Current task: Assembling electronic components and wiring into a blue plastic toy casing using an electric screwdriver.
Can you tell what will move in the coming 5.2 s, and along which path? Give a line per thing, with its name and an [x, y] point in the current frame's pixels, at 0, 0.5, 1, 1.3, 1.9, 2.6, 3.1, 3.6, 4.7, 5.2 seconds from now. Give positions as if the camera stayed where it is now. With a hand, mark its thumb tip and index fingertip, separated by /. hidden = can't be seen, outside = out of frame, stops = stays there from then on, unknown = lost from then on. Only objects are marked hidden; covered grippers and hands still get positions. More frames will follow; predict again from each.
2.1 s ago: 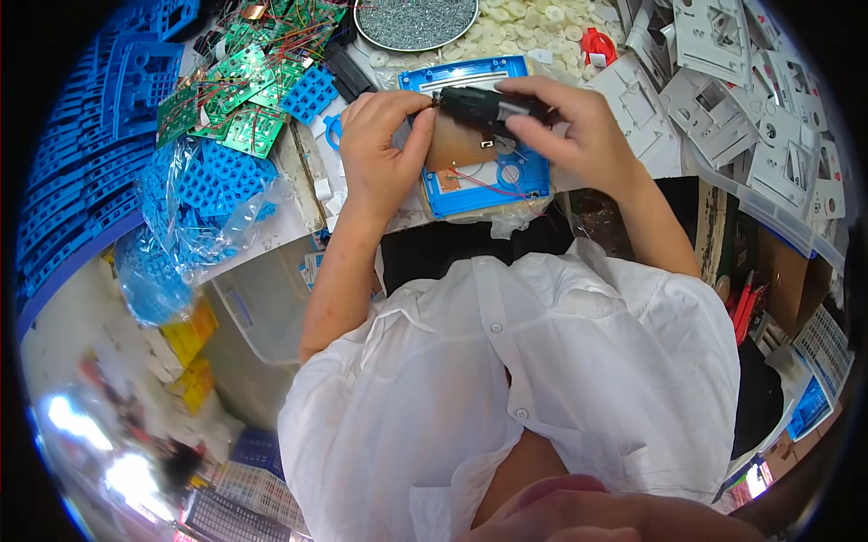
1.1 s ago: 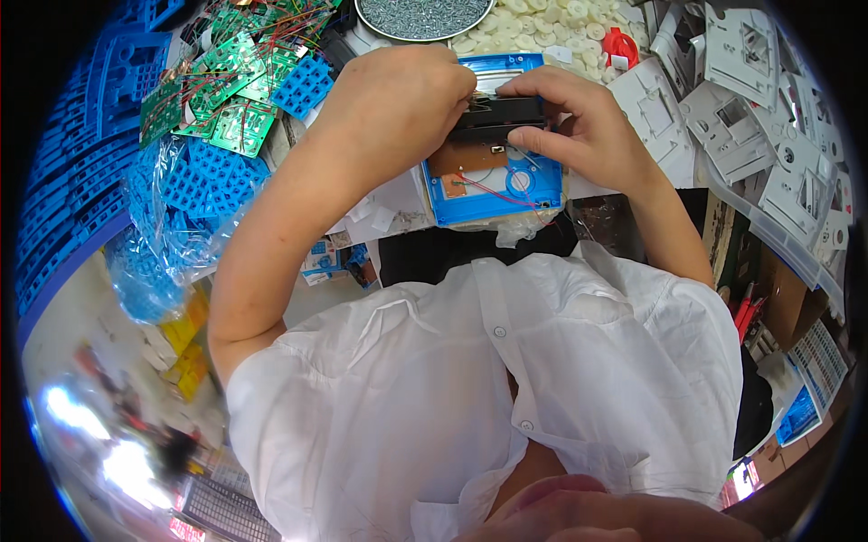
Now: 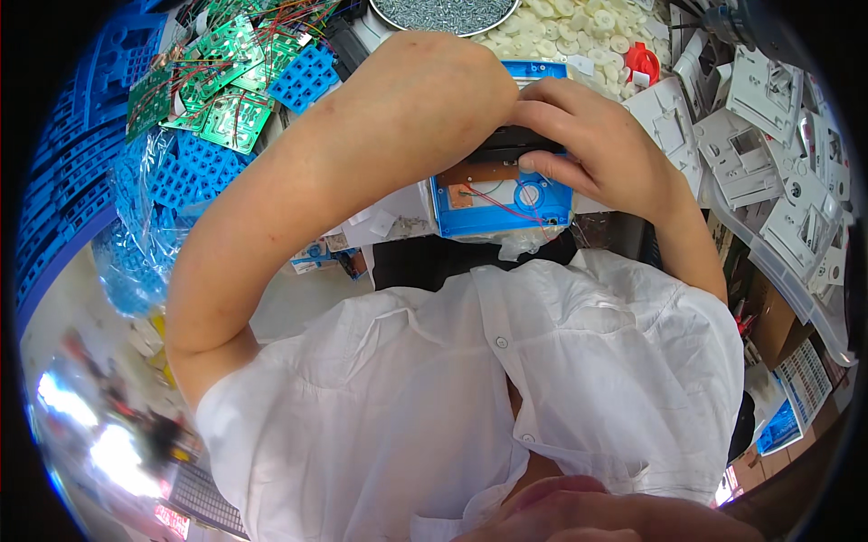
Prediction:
black plastic mechanism with wires: [507, 144] [498, 143] [487, 146] [488, 146] [492, 146] [492, 151] [488, 158] [493, 153] [500, 156] [501, 157]
left hand: [475, 113]/[464, 108] [462, 120]/[458, 114] [459, 117]/[443, 116] [463, 119]/[444, 122] [467, 124]/[450, 126] [469, 120]/[450, 117] [472, 126]/[452, 139] [477, 127]/[466, 132] [466, 138]/[467, 138] [457, 137]/[466, 137]
right hand: [534, 156]/[507, 119] [529, 153]/[500, 119] [527, 155]/[492, 121] [529, 154]/[493, 123] [527, 161]/[494, 116] [524, 161]/[493, 124] [527, 163]/[489, 131] [530, 160]/[493, 120] [534, 161]/[501, 123] [533, 161]/[498, 127]

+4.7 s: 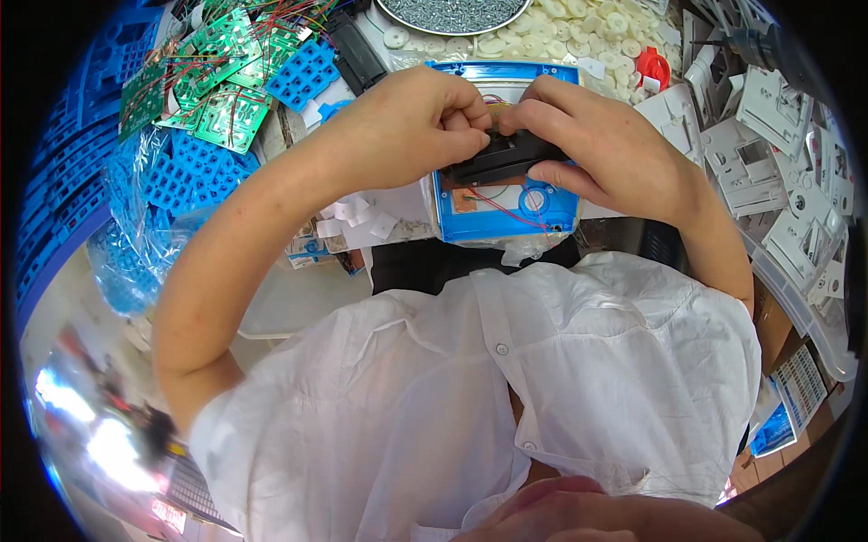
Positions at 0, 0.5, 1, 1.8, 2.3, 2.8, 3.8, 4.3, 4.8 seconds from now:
left hand: [472, 140]/[472, 139] [463, 138]/[472, 138] [479, 131]/[478, 135] [480, 132]/[483, 122] [464, 133]/[492, 115] [465, 134]/[495, 119] [478, 134]/[476, 122] outside outside
right hand: [542, 166]/[509, 126] [541, 166]/[507, 131] [542, 163]/[516, 126] [542, 170]/[519, 123] [542, 170]/[518, 119] [541, 170]/[517, 121] [542, 174]/[523, 111] unknown

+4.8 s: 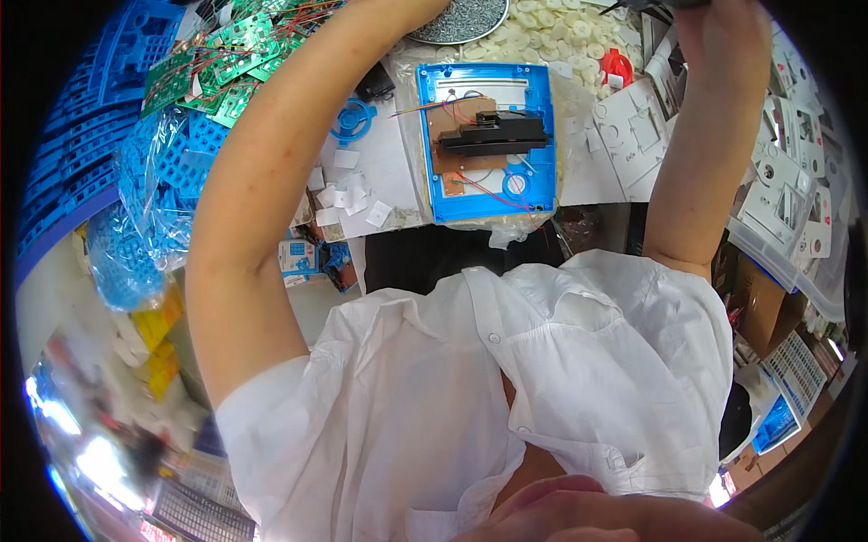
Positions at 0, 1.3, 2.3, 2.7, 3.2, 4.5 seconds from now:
black plastic mechanism with wires: [495, 134] [493, 134] [488, 137] [487, 135] [502, 132] [484, 86]
gray electric screwdriver: [665, 4] [740, 145] [690, 133] [686, 127] [700, 58] [693, 14]
left hand: outside [480, 165]/[470, 117] [486, 162]/[484, 112] [484, 162]/[482, 112] [491, 162]/[486, 112] [448, 109]/[448, 100]

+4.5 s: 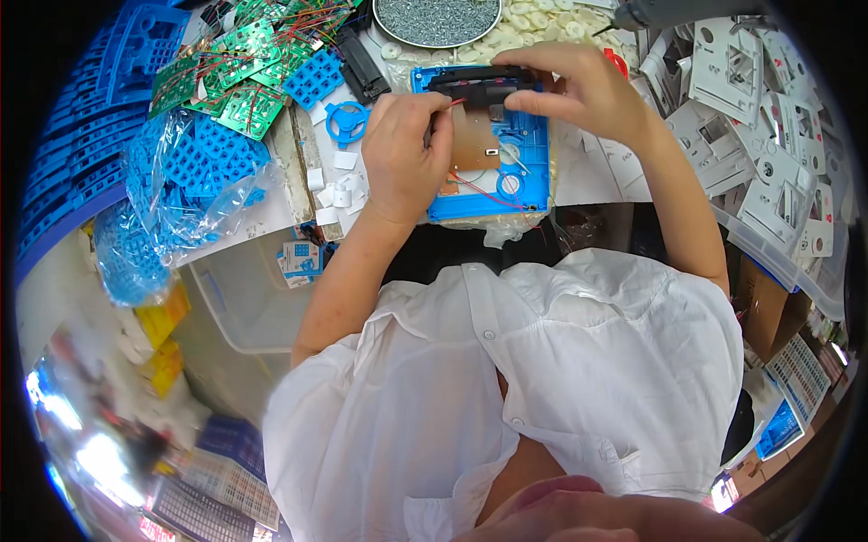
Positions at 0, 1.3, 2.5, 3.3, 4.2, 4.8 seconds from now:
black plastic mechanism with wires: [480, 88] [481, 84] [480, 84] [491, 74] [484, 77] [484, 77]
gray electric screwdriver: [685, 9] hidden [599, 1] [738, 80] [673, 35] [681, 26]
left hand: [445, 111]/[443, 102] [463, 141]/[462, 133] [463, 16]/[450, 18] [492, 62]/[486, 47] outside/[421, 3] [480, 52]/[472, 44]

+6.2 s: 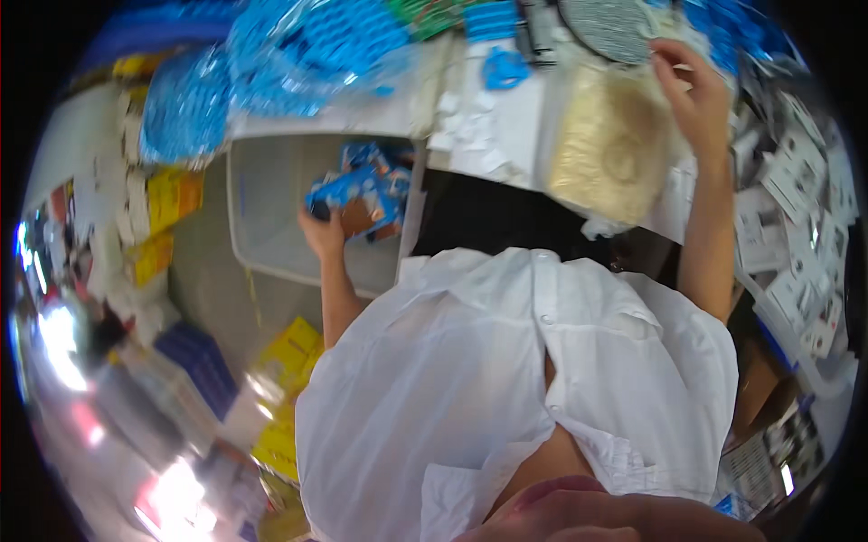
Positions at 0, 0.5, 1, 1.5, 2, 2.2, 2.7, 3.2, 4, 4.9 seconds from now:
blue toy casing with circuit board: [355, 203] [344, 209] [357, 198] [407, 177] [407, 177] [407, 177] [407, 177] [407, 177] [407, 177] hidden
blue plastic ring piece: hidden hidden [663, 20] [624, 157] [619, 150] [616, 155] [621, 162] [628, 156] stops
white printed faceplate: [729, 196] [729, 196] [729, 196] [729, 196] [729, 196] [729, 196] [716, 184] [725, 177] [756, 192] [690, 161]
empty blue toy casing: hidden hidden hidden hidden hidden hidden hidden hidden outside [606, 91]
left hand: [335, 208]/[305, 207] [328, 208]/[300, 199] [334, 196]/[310, 190] [380, 215]/[366, 203] [602, 180]/[614, 164] [596, 173]/[609, 163] [592, 179]/[618, 165] [579, 59]/[596, 35] unknown
right hand: [658, 54]/[653, 37] outside [667, 36]/[672, 16] [637, 178]/[640, 168] [622, 183]/[625, 166] [624, 189]/[627, 175] [689, 179]/[700, 162] [712, 189]/[728, 159] [754, 225]/[765, 195] [663, 120]/[652, 80]

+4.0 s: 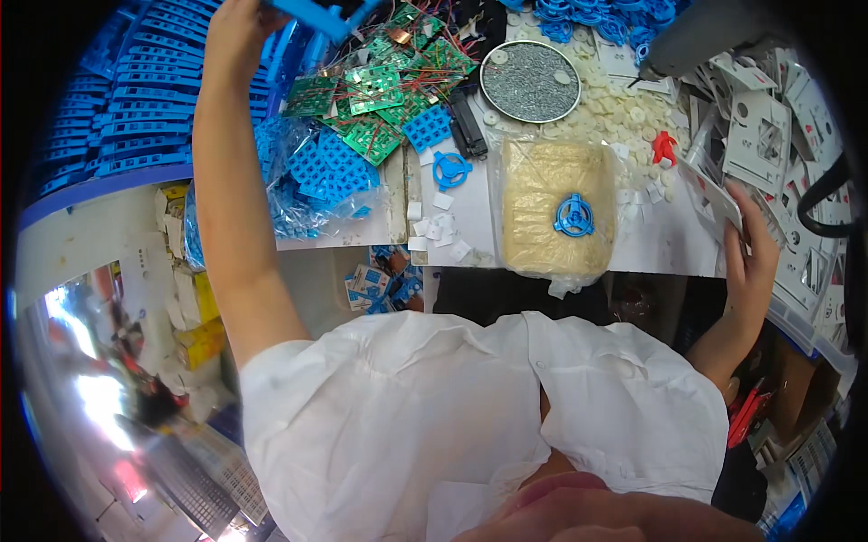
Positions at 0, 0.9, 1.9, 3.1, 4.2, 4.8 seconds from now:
white printed faceplate: [713, 194] [566, 212] [517, 237] [511, 251] [504, 266] [504, 254]
empty blue toy casing: [315, 16] [516, 170] [530, 179] [504, 191] [495, 210] [504, 187]
left hand: outside [434, 136]/[502, 126] [446, 232]/[485, 182] [429, 266]/[470, 200] [437, 284]/[473, 208] [432, 250]/[456, 197]
right hand: [728, 227]/[731, 189] [578, 173]/[563, 136] [548, 260]/[565, 166] [532, 262]/[517, 214] [520, 262]/[502, 218] [526, 233]/[511, 204]

